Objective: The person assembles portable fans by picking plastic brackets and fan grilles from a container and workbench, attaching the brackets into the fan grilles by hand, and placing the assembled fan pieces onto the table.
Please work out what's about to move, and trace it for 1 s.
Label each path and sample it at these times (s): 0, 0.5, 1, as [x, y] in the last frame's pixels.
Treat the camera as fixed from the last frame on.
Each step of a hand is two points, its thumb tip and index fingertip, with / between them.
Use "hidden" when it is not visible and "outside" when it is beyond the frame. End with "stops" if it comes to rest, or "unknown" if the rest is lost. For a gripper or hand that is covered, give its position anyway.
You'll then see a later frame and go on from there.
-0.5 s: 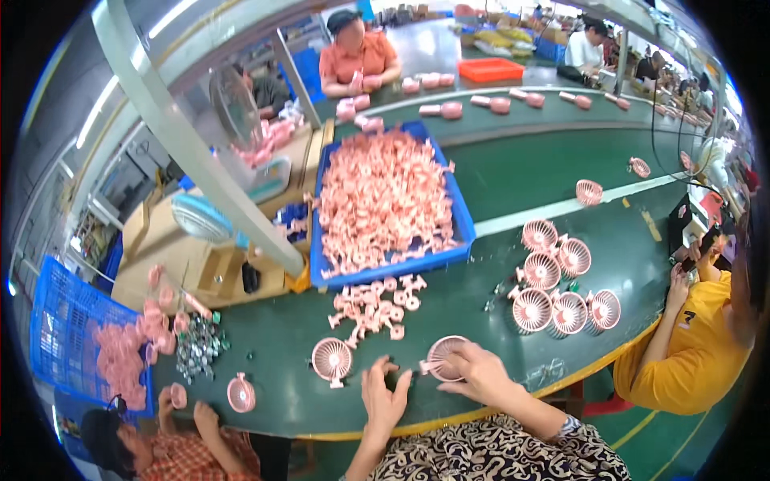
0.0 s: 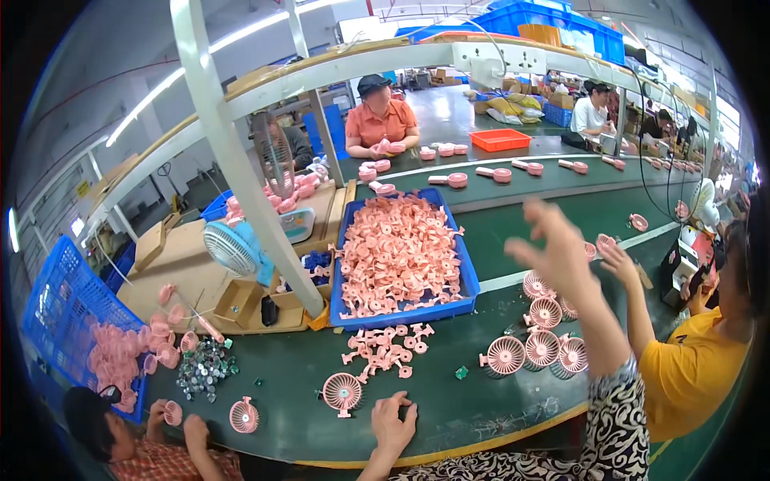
white power adapter: [486, 72] [491, 69] [492, 136]
right hand: [514, 249]/[529, 203] [469, 70]/[497, 80] [488, 144]/[507, 140]

